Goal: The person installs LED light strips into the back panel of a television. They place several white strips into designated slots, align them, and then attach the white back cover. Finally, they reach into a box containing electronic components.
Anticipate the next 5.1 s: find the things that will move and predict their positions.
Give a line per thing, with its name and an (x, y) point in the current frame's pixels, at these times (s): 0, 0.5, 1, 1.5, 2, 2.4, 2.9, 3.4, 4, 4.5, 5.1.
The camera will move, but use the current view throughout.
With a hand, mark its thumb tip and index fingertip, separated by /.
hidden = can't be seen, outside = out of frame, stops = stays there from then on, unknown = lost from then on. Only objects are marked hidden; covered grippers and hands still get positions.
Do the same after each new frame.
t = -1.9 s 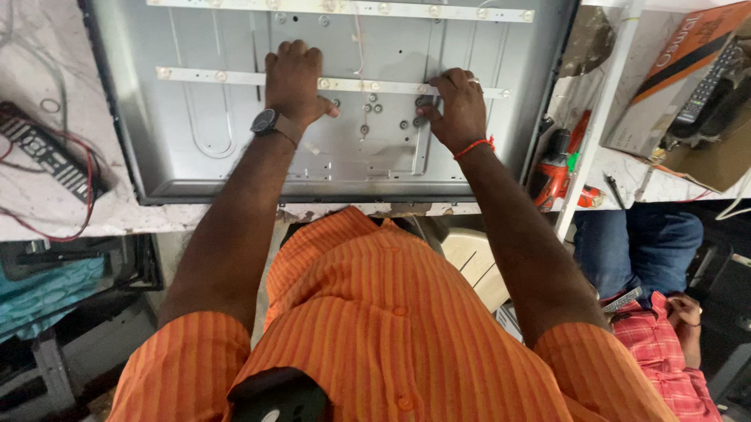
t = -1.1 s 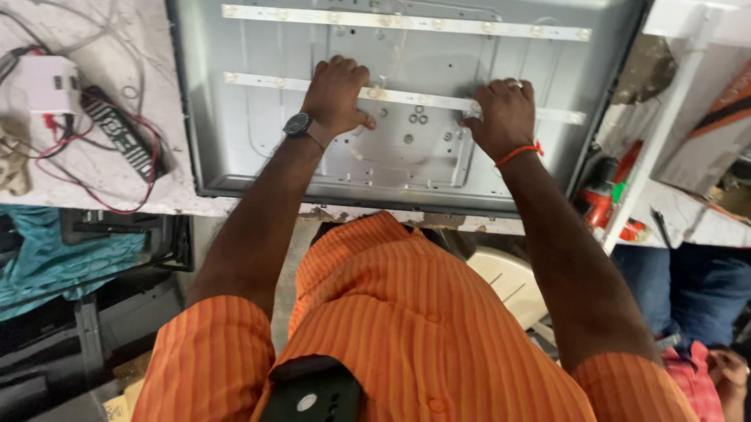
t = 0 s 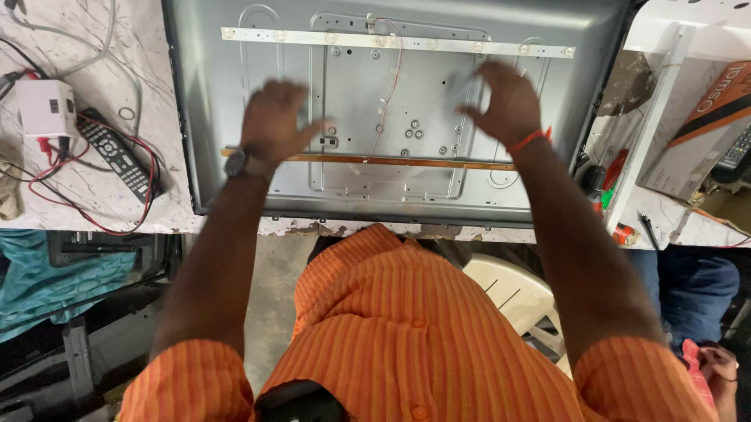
white LED strip with copper back: (381, 159) (381, 159) (381, 159) (376, 147) (395, 136) (408, 204) (417, 218) (231, 174) (58, 133) hidden hidden
white LED strip with copper back: (399, 42) (397, 74) (390, 86) (380, 126) (399, 135) (403, 207) (386, 235) (195, 183) (28, 138) hidden hidden
bundle of white LED strips: (648, 129) (648, 129) (648, 129) (648, 129) (648, 129) (648, 129) (648, 129) (648, 129) (648, 129) (648, 129) (659, 183)
thin red and white wire: (397, 73) (397, 73) (397, 73) (397, 73) (361, 66) (335, 72) (365, 102) stops
left hand: (332, 127)/(307, 93) (331, 94)/(319, 48) (329, 93)/(320, 82) (408, 168)/(384, 164) (346, 110)/(343, 116) (305, 115)/(302, 126) (308, 249)/(279, 213) (217, 268)/(213, 261) (70, 162)/(51, 158) unknown
right hand: (459, 111)/(475, 74) (468, 94)/(489, 60) (471, 108)/(490, 94) (458, 184)/(468, 161) (474, 183)/(476, 172) (499, 245)/(500, 242) (464, 227)/(463, 214) (279, 224)/(238, 200) (420, 224)/(416, 193) (472, 220)/(484, 197) (616, 185)/(623, 193)

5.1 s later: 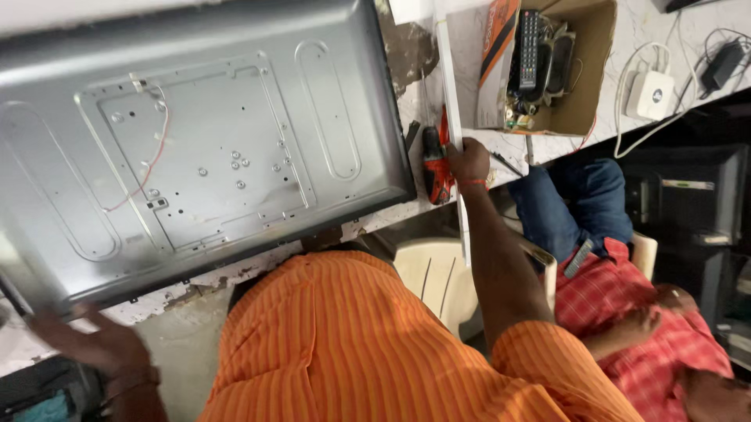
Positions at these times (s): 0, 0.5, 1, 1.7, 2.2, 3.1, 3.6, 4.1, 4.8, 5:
bundle of white LED strips: (455, 135) (341, 161) outside (190, 325) (211, 300) (209, 325) (214, 342) (219, 348) stops
left hand: (78, 314)/(26, 320) (292, 194)/(299, 150) outside (236, 251)/(223, 245) (252, 237)/(243, 239) (264, 238)/(255, 236) (275, 247)/(266, 251) (284, 250)/(277, 259) (277, 257)/(274, 258) (280, 254)/(276, 252)
right hand: (448, 144)/(459, 146) (386, 216)/(401, 219) (160, 316)/(127, 276) (257, 183)/(249, 177) (291, 165)/(294, 166) (295, 181)/(298, 179) (314, 186)/(316, 181) (336, 168)/(340, 167) (310, 198)/(312, 185) (308, 195)/(308, 190)

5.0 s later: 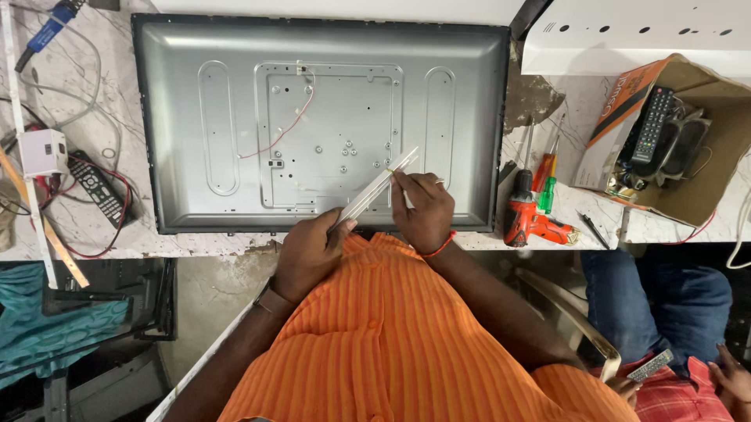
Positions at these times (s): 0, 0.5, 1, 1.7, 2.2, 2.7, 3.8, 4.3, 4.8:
bundle of white LED strips: (282, 279) (279, 277) (240, 270) (124, 245) (156, 223) (291, 240) (327, 237) (311, 241) (282, 261)
left hand: (352, 221)/(347, 219) (354, 222)/(346, 218) (317, 229)/(314, 225) (12, 225)/(53, 198) (91, 236)/(121, 227) (363, 235)/(347, 203) (367, 222)/(361, 205) (345, 226)/(340, 205) (336, 252)/(332, 229)
right hand: (395, 177)/(398, 172) (410, 177)/(415, 175) (559, 173)/(563, 178) (323, 261)/(317, 191) (336, 229)/(338, 209) (371, 226)/(372, 209) (420, 167)/(424, 166) (420, 189)/(418, 190) (447, 208)/(443, 200)

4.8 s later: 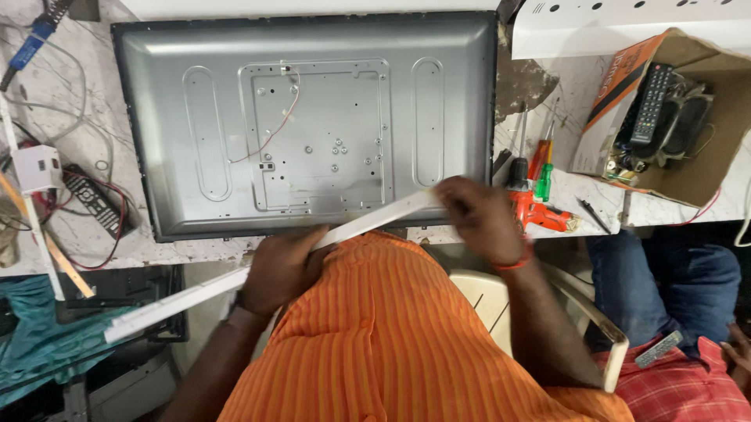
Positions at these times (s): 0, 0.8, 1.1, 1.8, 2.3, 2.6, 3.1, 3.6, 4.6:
bundle of white LED strips: (282, 260) (302, 232) (284, 176) (170, 124) (169, 167) (222, 176) (296, 211) (299, 218) (297, 230)
white LED strip with copper back: hidden hidden hidden hidden hidden hidden (267, 202) (285, 202) (295, 201)
left hand: (334, 249)/(330, 226) (320, 235)/(326, 226) (293, 186)/(296, 184) (176, 111)/(184, 108) (24, 116)/(56, 106) (151, 165)/(176, 145) (275, 198)/(277, 189) (284, 208)/(288, 196) (282, 222)/(287, 209)
right hand: (443, 199)/(439, 192) (464, 184)/(454, 176) (549, 148)/(553, 138) (565, 150)/(575, 136) (310, 187)/(293, 162) (319, 204)/(320, 205) (370, 210)/(370, 205) (372, 209)/(373, 204) (377, 195)/(381, 189)

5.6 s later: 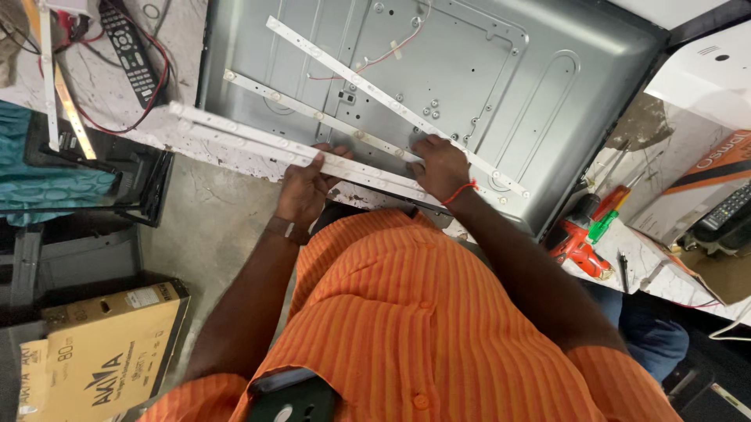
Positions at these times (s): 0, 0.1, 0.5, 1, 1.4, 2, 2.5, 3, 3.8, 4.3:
bundle of white LED strips: (329, 162) (325, 165) (315, 165) (335, 142) (347, 143) (348, 151) (344, 144) (358, 139) (369, 157) (369, 157)
white LED strip: (397, 108) (402, 102) (402, 102) (402, 102) (402, 102) (402, 102) (391, 108) (412, 93) (497, 124) (494, 126)
white LED strip with copper back: (366, 138) (369, 137) (383, 129) (618, 141) (632, 177) (618, 198) (612, 201) stops
thin red and white wire: (385, 55) (385, 55) (385, 55) (385, 55) (385, 55) (385, 55) (385, 55) (385, 55) (392, 29) (350, 5)
left hand: (320, 155)/(328, 147) (315, 156)/(323, 149) (307, 156)/(314, 150) (320, 134)/(328, 128) (325, 132)/(333, 127) (324, 138)/(335, 132) (332, 134)/(344, 130) (337, 131)/(346, 152) (348, 61)/(338, 41) (322, 30)/(309, 27)
right hand: (412, 167)/(415, 154) (413, 164)/(415, 152) (431, 149)/(431, 144) (638, 206)/(636, 208) (623, 229)/(617, 231) (615, 205)/(623, 206) (446, 155)/(454, 138) (474, 135)/(483, 124) (567, 197)/(576, 182) (564, 178)/(573, 165)

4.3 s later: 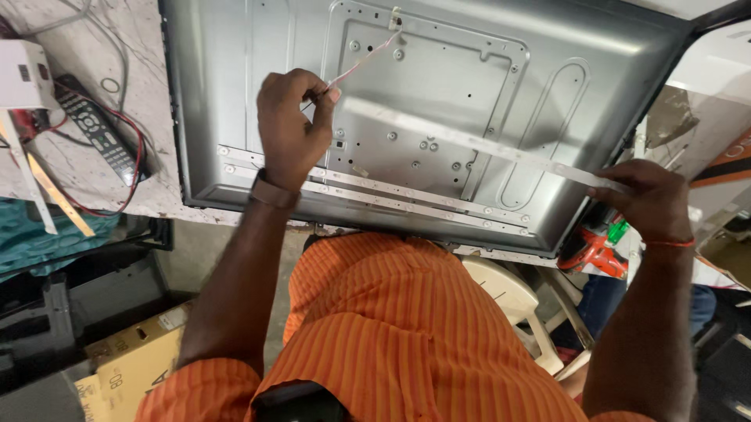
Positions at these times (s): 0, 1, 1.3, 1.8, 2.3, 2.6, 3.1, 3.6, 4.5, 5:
white LED strip: (516, 156) (432, 69) (430, 61) (428, 56) (416, 44) (446, 56) (445, 55) (443, 56) (418, 48) (417, 46)
thin red and white wire: (358, 63) (435, 92) stops
left hand: (333, 94)/(321, 96) (268, 66)/(258, 43) (277, 58)/(268, 27) (289, 65)/(278, 25) (272, 60)/(261, 20) (284, 61)/(277, 25) (277, 62)/(271, 28) (282, 66)/(274, 32) (264, 70)/(256, 28) (270, 68)/(264, 26)
right hand: (593, 191)/(602, 177) (501, 105)/(507, 82) (497, 95)/(503, 72) (503, 92)/(516, 67) (583, 112)/(614, 98) (581, 106)/(602, 87) (584, 99)/(597, 86) (583, 95)/(593, 86) (590, 92)/(596, 78) (598, 98)/(593, 82)

